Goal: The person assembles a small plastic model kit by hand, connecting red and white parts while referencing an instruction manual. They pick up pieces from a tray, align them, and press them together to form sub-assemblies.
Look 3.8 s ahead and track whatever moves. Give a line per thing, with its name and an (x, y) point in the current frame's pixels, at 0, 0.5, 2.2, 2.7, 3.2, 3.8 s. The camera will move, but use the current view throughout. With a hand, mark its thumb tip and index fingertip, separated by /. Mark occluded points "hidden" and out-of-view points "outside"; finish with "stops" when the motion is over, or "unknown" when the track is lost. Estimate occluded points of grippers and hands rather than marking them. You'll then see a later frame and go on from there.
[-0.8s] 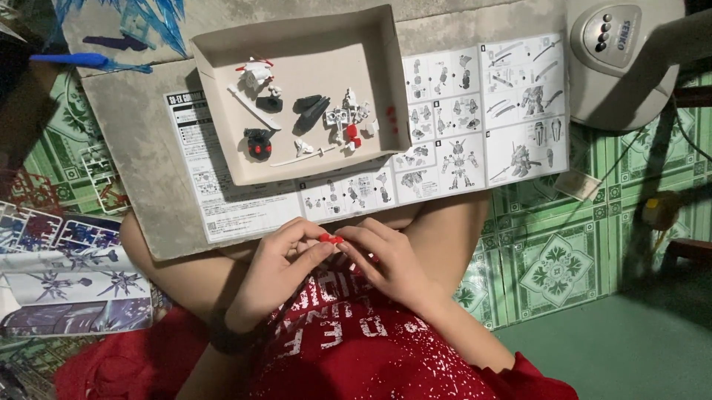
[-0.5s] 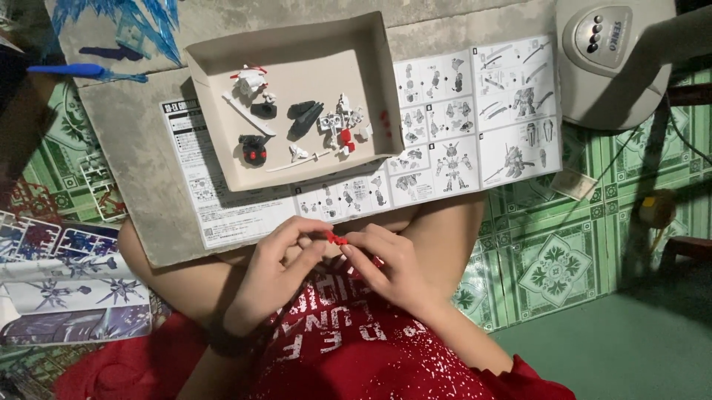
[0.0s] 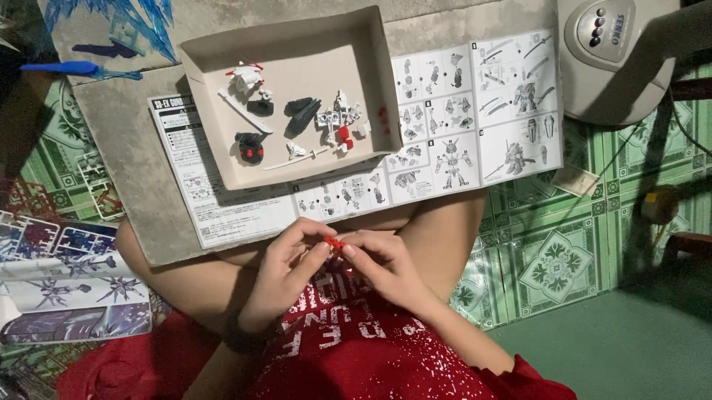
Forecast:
red and white model sub-assembly: (332, 242) (331, 248) (315, 260) (336, 300) (334, 280) (330, 264)
small red plastic model part: hidden hidden hidden hidden (373, 277) (341, 263)
left hand: (329, 248)/(341, 238) (330, 245)/(333, 242) (313, 268)/(309, 257) (319, 303)/(326, 299) (327, 289)/(328, 278) (327, 274)/(331, 253)

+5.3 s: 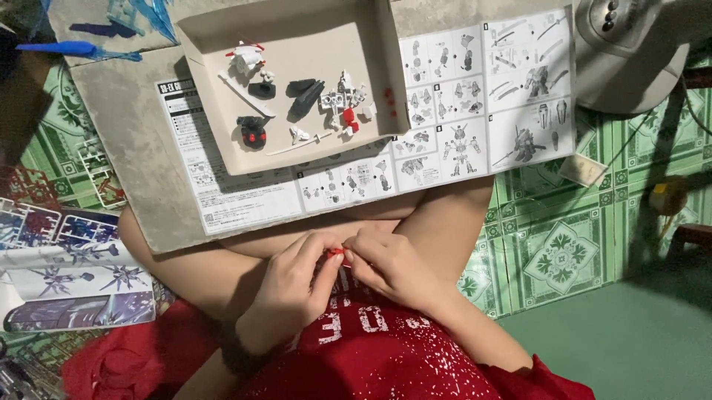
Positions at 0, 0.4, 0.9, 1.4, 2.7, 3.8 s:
red and white model sub-assembly: (335, 252) (344, 257) (353, 280) (359, 268) (355, 253) (367, 243)
small red plastic model part: hidden hidden hidden (370, 261) hidden (383, 251)
left hand: (338, 261)/(340, 249) (344, 269)/(345, 254) (348, 292)/(352, 288) (353, 284)/(353, 267) (354, 251)/(351, 243) (371, 255)/(377, 235)
right hand: (351, 257)/(347, 256) (359, 261)/(352, 249) (364, 272)/(362, 262) (377, 268)/(371, 250) (369, 261)/(361, 243) (383, 262)/(383, 238)

